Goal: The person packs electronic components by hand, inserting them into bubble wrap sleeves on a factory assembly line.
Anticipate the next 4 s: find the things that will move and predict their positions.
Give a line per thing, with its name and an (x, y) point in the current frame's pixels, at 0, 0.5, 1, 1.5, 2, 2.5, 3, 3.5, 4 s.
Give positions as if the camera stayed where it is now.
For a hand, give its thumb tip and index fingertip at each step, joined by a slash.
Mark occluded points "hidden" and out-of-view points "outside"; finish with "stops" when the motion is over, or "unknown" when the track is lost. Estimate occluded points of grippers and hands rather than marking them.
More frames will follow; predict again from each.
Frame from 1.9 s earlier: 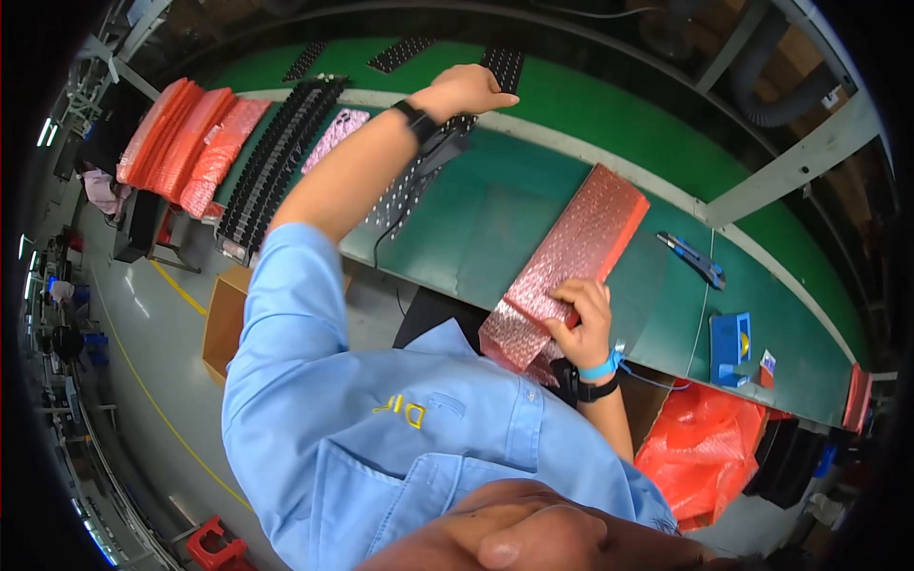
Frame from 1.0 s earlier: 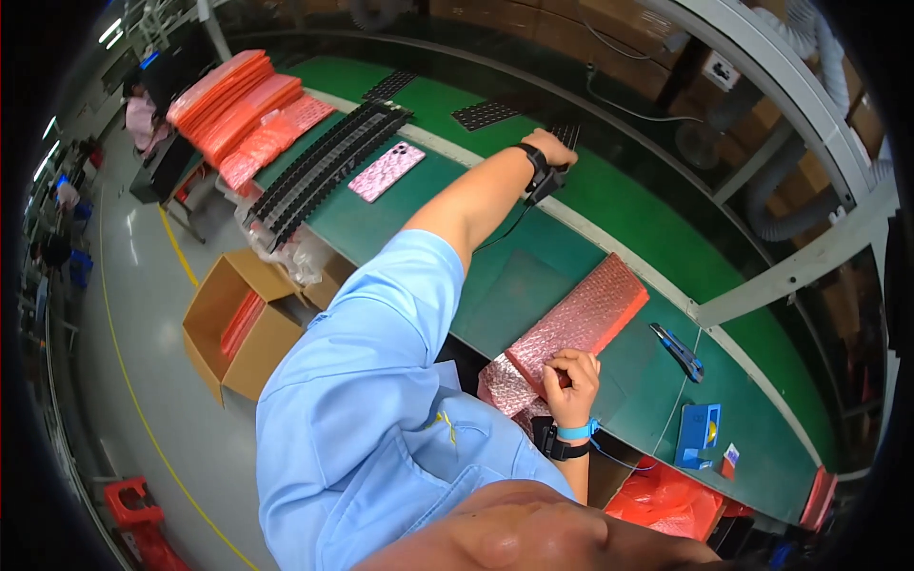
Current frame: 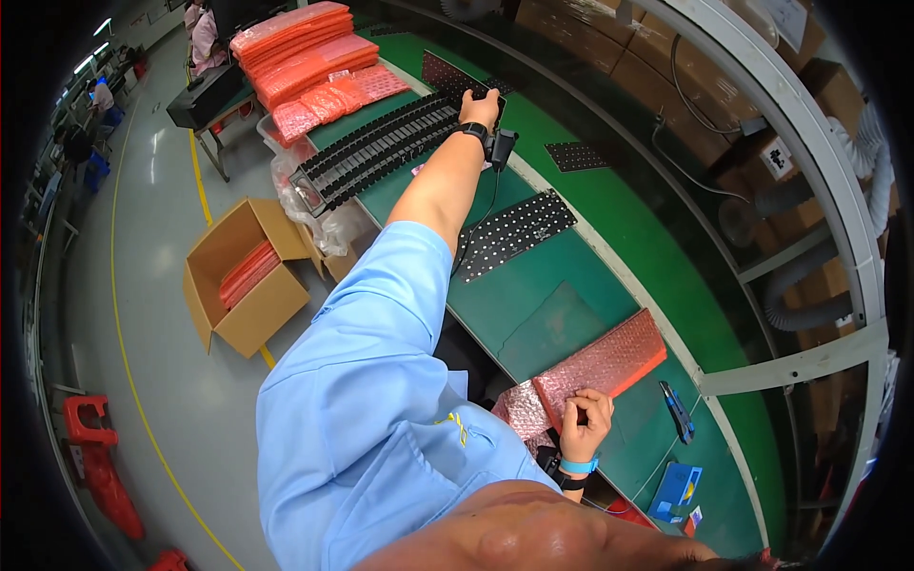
black dotted circuit board: (576, 156) (576, 156) (576, 156) (576, 156) (576, 156) (576, 156) (576, 156) (674, 229) (721, 290)
left hand: (497, 92)/(470, 90) (498, 90)/(464, 97) (491, 84)/(463, 100) (490, 87)/(469, 109) (503, 87)/(480, 117) (510, 95)/(479, 118) (557, 118)/(509, 103) (639, 248)/(629, 216) (632, 300)/(634, 264)
right hand: (569, 403)/(573, 403) (567, 404)/(572, 403) (568, 404)/(572, 404) (565, 405)/(571, 404) (568, 406)/(572, 406) (573, 402)/(575, 405) (571, 403)/(576, 405) (566, 399)/(569, 403) (646, 288)/(631, 286)

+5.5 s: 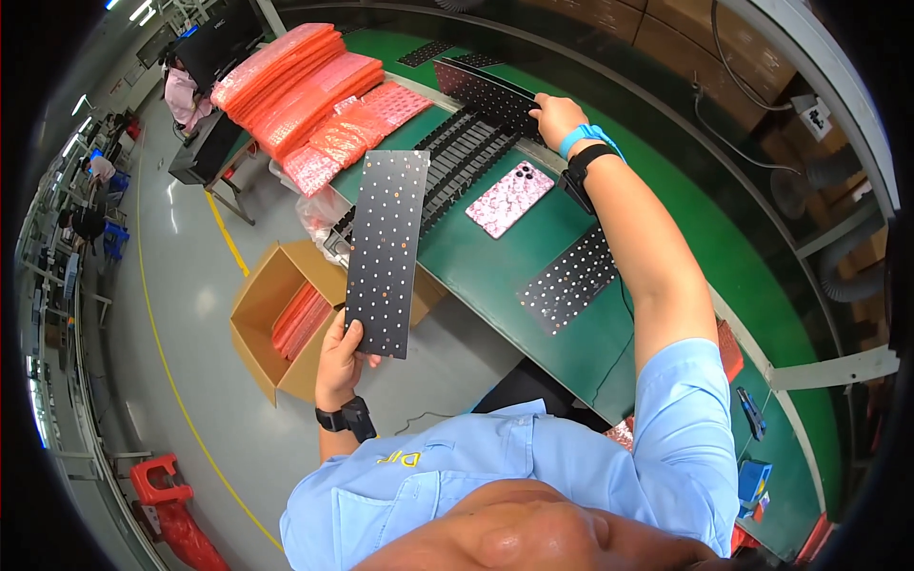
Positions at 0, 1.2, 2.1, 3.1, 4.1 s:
red bubble-wrapped board bundle: (728, 350) (728, 350) (728, 350) (728, 350) (694, 402)
long red bubble wrap strip: (621, 433) (621, 433) (621, 433) (621, 433) (598, 439)
black dotted circuit board: (386, 253) (417, 131) (480, 102) hidden hidden
left hand: (356, 318)/(370, 306) (470, 226)/(465, 211) (493, 244)/(488, 243) (553, 535)/(571, 530) (609, 424)/(606, 404)
right hand: (531, 110)/(540, 109) (505, 171)/(502, 176) (539, 110)/(536, 104) (742, 514)/(742, 524) (637, 438)/(657, 428)

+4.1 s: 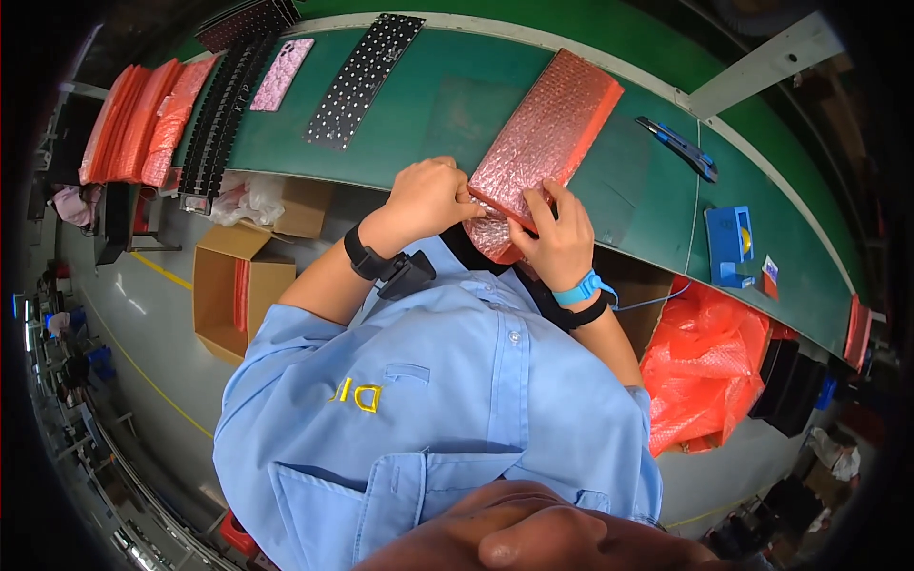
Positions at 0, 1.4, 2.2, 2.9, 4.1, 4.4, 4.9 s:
red bubble-wrapped board bundle: (547, 136) (543, 158) (548, 161) (547, 159) (557, 98) stops
long red bubble wrap strip: (491, 240) (525, 259) (525, 259) (525, 259) (526, 266) (542, 254) (533, 270)
blue and black utility knife: (678, 148) (678, 148) (678, 148) (678, 148) (678, 148) (674, 138) (520, 202)
left hand: (476, 213)/(458, 192) (464, 232)/(456, 212) (458, 240)/(437, 230) (460, 236)/(440, 226) (471, 212)/(476, 220) (474, 209)/(482, 226) (472, 203)/(485, 221)
right hand: (521, 216)/(531, 191) (578, 176)/(592, 156) (576, 171)/(581, 159) (578, 166)/(582, 149) (594, 146)/(597, 124) (684, 160)/(697, 140) (551, 224)/(531, 188)

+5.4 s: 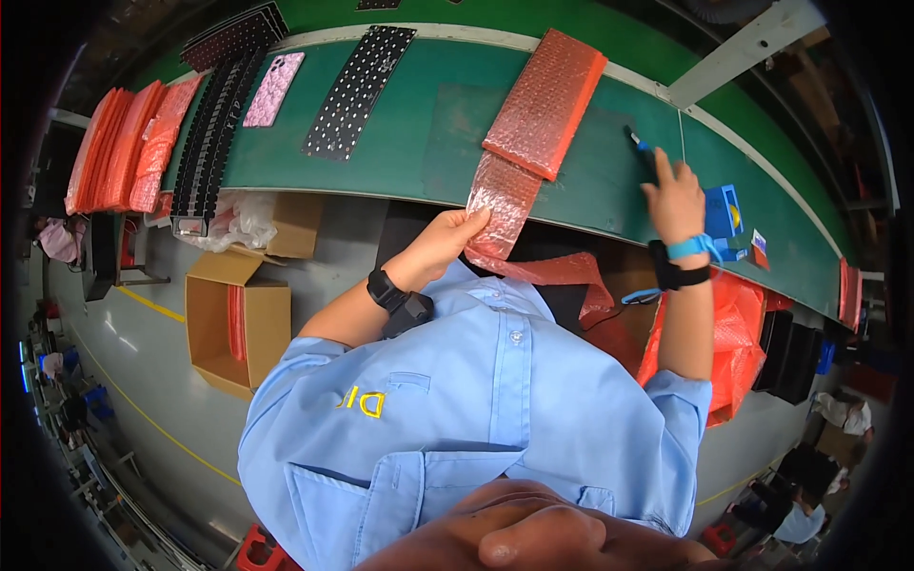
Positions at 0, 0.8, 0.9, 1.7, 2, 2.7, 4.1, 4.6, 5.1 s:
long red bubble wrap strip: (546, 270) (465, 183) (456, 191) (440, 147) (366, 216) (351, 208) (346, 208) stops
blue and black utility knife: (644, 154) (652, 173) stops
black dotted circuit board: (378, 4) (378, 4) (378, 4) outside (271, 7) (213, 46) (233, 51) stops
left hand: (486, 210)/(500, 227) (355, 123)/(371, 104) (325, 79)/(346, 47) outside (263, 90)/(316, 69) (261, 129)/(269, 132) (256, 137)/(264, 139) (262, 136)/(267, 139) (267, 133)/(269, 138)
right hand: (644, 184)/(650, 145) (520, 164)/(509, 145) (521, 165)/(510, 146) (516, 176)/(509, 149) (447, 113)/(443, 90) (270, 20)/(274, 16) outside (587, 20)/(617, 29) outside

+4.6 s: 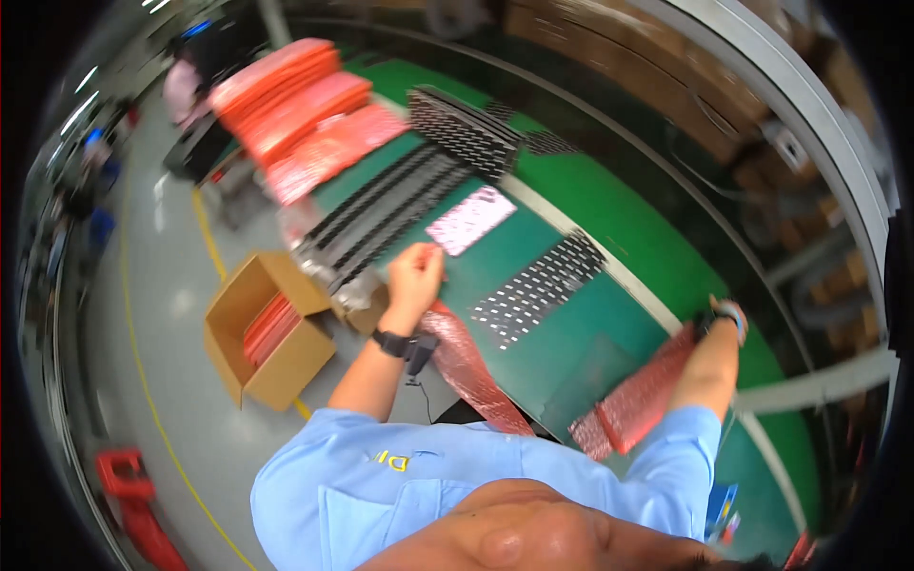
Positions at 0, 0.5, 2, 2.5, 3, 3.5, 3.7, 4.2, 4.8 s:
long red bubble wrap strip: (471, 374) (470, 369) (463, 361) (458, 347) (466, 363) stops
black dotted circuit board: (686, 235) (664, 185) (450, 140) (450, 140) (450, 140) (450, 140) (450, 140) hidden hidden
black dotted circuit board: (550, 143) (550, 143) hidden hidden hidden (658, 236) (656, 178) (435, 135) (436, 130)
right hand: (713, 296)/(729, 310) (688, 212)/(695, 200) (574, 157)/(611, 171) (613, 196)/(633, 195) (632, 209)/(642, 216) (655, 234)/(669, 237) (654, 184)/(661, 178) (463, 142)/(465, 137) (475, 146)/(469, 133)

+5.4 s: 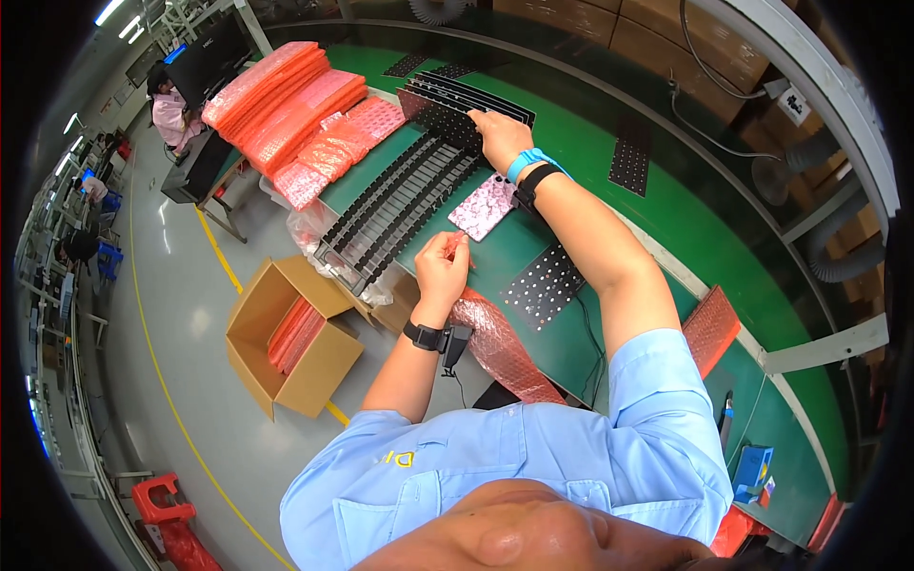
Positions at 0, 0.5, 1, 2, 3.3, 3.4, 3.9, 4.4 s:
red bubble-wrapped board bundle: (710, 331) (710, 331) (710, 331) (710, 331) (710, 331) (702, 379) (697, 392) (696, 388)
long red bubble wrap strip: (501, 351) (502, 352) (504, 349) (508, 352) (596, 464) (602, 459) (608, 453) (620, 468)
black dotted circuit board: (443, 118) (443, 119) (462, 129) hidden hidden hidden hidden hidden
black dotted circuit board: (630, 161) (630, 161) (656, 170) (430, 124) hidden hidden hidden hidden
left hand: (463, 236)/(461, 241) (466, 238)/(462, 241) (465, 238)/(462, 240) (468, 239)/(464, 241) (608, 391)/(592, 384) (622, 394)/(613, 388) (619, 404)/(620, 403) (632, 410)/(637, 397)
right hand: (487, 129)/(472, 113) (483, 133)/(474, 119) (633, 176)/(659, 183) (477, 136)/(479, 135) (653, 442)/(660, 441) (640, 429)/(648, 427) (641, 433)/(649, 432) (694, 446)/(704, 447)

